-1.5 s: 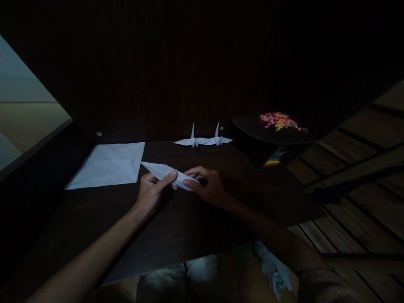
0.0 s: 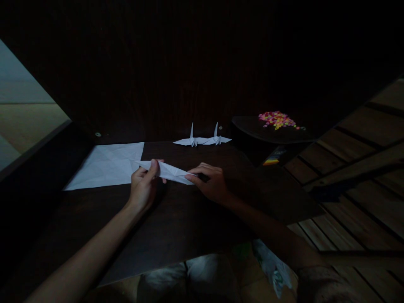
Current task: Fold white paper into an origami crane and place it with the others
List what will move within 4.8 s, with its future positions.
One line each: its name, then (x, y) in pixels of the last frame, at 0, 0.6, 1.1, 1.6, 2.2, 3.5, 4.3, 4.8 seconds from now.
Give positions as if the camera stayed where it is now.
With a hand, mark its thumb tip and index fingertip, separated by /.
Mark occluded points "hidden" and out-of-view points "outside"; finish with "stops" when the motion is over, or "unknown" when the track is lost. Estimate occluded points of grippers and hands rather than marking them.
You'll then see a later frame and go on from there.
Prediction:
partly folded white origami paper: (167, 171) (173, 181) (184, 175) (183, 182) (181, 197) (182, 176) stops
left hand: (159, 161)/(164, 163) (175, 171)/(169, 179) (179, 175)/(179, 175) (184, 180)/(182, 184) (188, 191)/(192, 188) (179, 175)/(174, 170) (180, 175)/(173, 168) (180, 175)/(171, 168)
right hand: (187, 177)/(187, 177) (185, 184)/(185, 184) (187, 174)/(190, 175) (185, 177)/(190, 178) (186, 177)/(194, 184) (188, 174)/(193, 165) (187, 175)/(190, 165) (185, 176)/(190, 171)

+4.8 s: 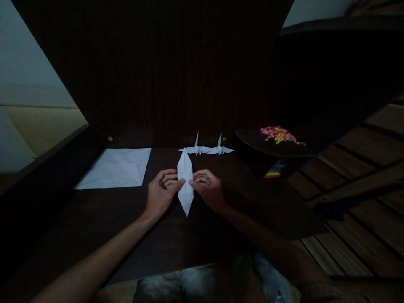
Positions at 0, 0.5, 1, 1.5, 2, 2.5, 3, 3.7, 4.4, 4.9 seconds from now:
partly folded white origami paper: (186, 183) (186, 184) (188, 185) (188, 184) (189, 183) (186, 182) (186, 182) (188, 185) (188, 193) (187, 196)
left hand: (185, 181)/(177, 174) (185, 183)/(182, 177) (187, 184)/(187, 179) (185, 182)/(185, 183) (185, 184)/(186, 179) (182, 180)/(181, 179) (184, 179)/(181, 175) (186, 179)/(181, 180) (188, 182)/(185, 176) (189, 183)/(184, 187)
right hand: (189, 182)/(195, 178) (188, 182)/(194, 181) (191, 182)/(196, 183) (191, 182)/(193, 185) (188, 185)/(191, 186) (191, 185)/(184, 182) (191, 182)/(197, 174) (190, 184)/(192, 185) (190, 183)/(193, 179) (188, 184)/(193, 189)

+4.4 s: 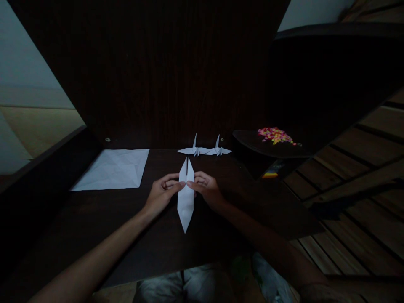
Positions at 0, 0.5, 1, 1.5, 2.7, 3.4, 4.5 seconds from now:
partly folded white origami paper: (186, 194) (185, 197) (188, 202) (188, 207) (189, 198) (189, 201) (192, 200)
left hand: (186, 183)/(183, 177) (186, 184)/(182, 188) (188, 186)/(185, 188) (187, 187)/(188, 189) (182, 179)/(181, 180) (180, 177)/(178, 185) (166, 170)/(170, 173)
right hand: (188, 183)/(191, 180) (185, 185)/(191, 190) (186, 190)/(190, 192) (185, 195)/(190, 198) (185, 198)/(184, 199) (182, 205)/(186, 205) (184, 201)/(187, 203)

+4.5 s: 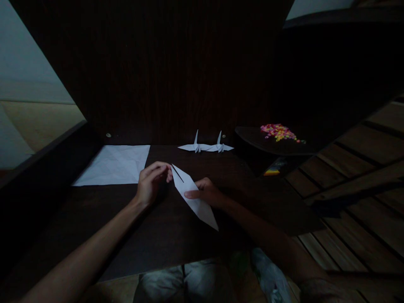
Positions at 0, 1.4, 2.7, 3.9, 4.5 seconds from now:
left hand: (167, 166)/(171, 169) (172, 173)/(173, 172) (174, 169)/(175, 171) (176, 170)/(175, 171) (178, 172)/(179, 173)

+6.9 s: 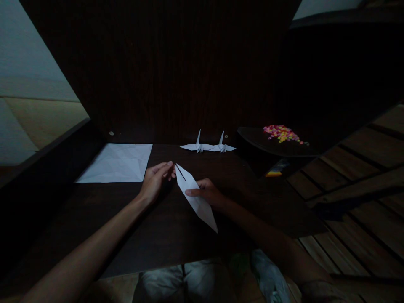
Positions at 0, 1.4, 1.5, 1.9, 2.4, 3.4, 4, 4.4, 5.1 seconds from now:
partly folded white origami paper: (195, 197) (195, 196) (194, 196) (193, 195) (193, 196) (193, 191) (191, 198) (187, 204) (186, 212)
left hand: (173, 163)/(176, 171) (185, 177)/(181, 185) (186, 178)/(180, 185) (186, 177)/(181, 185) (187, 180)/(181, 188) (191, 184)/(184, 189) (193, 186)/(192, 189) (194, 193)/(192, 193) (195, 193)/(190, 199)
right hand: (186, 194)/(187, 195) (186, 192)/(186, 194) (185, 191)/(186, 194) (185, 190)/(185, 194) (185, 191)/(186, 195) (192, 179)/(196, 187) stops

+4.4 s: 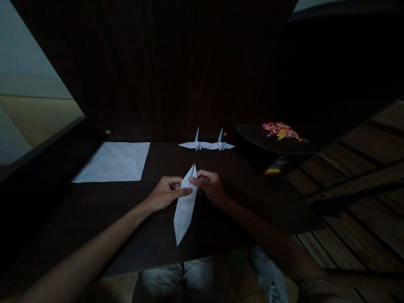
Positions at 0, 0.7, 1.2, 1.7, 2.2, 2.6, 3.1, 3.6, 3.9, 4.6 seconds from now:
partly folded white origami paper: (186, 203) (184, 211) (179, 209) (175, 211) (181, 190) (188, 185) (186, 181) (184, 176) (184, 177) (177, 172)
left hand: (193, 191)/(190, 192) (193, 192)/(189, 198) (193, 191)/(184, 197) (192, 192)/(184, 197) (184, 173)/(182, 180) (189, 180)/(186, 183) (186, 178)/(178, 171) (186, 179)/(185, 172) (187, 180)/(187, 173) (182, 175)/(180, 166)
right hand: (190, 179)/(194, 184) (191, 179)/(192, 184) (194, 175)/(199, 187) (196, 172)/(202, 184) (186, 185)/(192, 191) (192, 177)/(196, 185) (190, 179)/(194, 174) (186, 188)/(189, 176) (186, 188)/(188, 177) (183, 199)/(188, 183)

